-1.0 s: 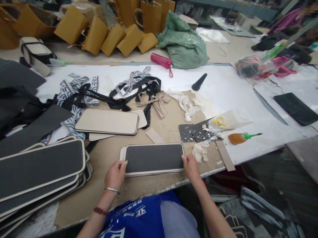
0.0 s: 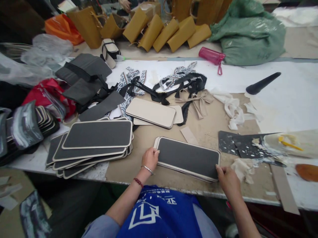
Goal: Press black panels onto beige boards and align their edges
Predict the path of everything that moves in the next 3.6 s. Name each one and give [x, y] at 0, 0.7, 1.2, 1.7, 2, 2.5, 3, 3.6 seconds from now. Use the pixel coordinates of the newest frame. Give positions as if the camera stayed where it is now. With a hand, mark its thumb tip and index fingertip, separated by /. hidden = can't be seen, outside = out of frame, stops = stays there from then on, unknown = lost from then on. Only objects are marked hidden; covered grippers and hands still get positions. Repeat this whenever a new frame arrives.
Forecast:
black panel with beige border: [188, 158] [183, 158] stops
left hand: [157, 152]/[157, 156] [154, 152]/[152, 157] [153, 153]/[152, 157] [154, 153]/[152, 156] [154, 153]/[152, 157] [146, 150]/[146, 151] [173, 155]/[173, 142] [168, 154]/[171, 142]
right hand: [216, 166]/[218, 173] [213, 165]/[215, 174] [211, 165]/[213, 174] [212, 165]/[213, 172] [213, 166]/[213, 171] [212, 166]/[213, 172] [213, 166]/[213, 172] [168, 152]/[176, 140]

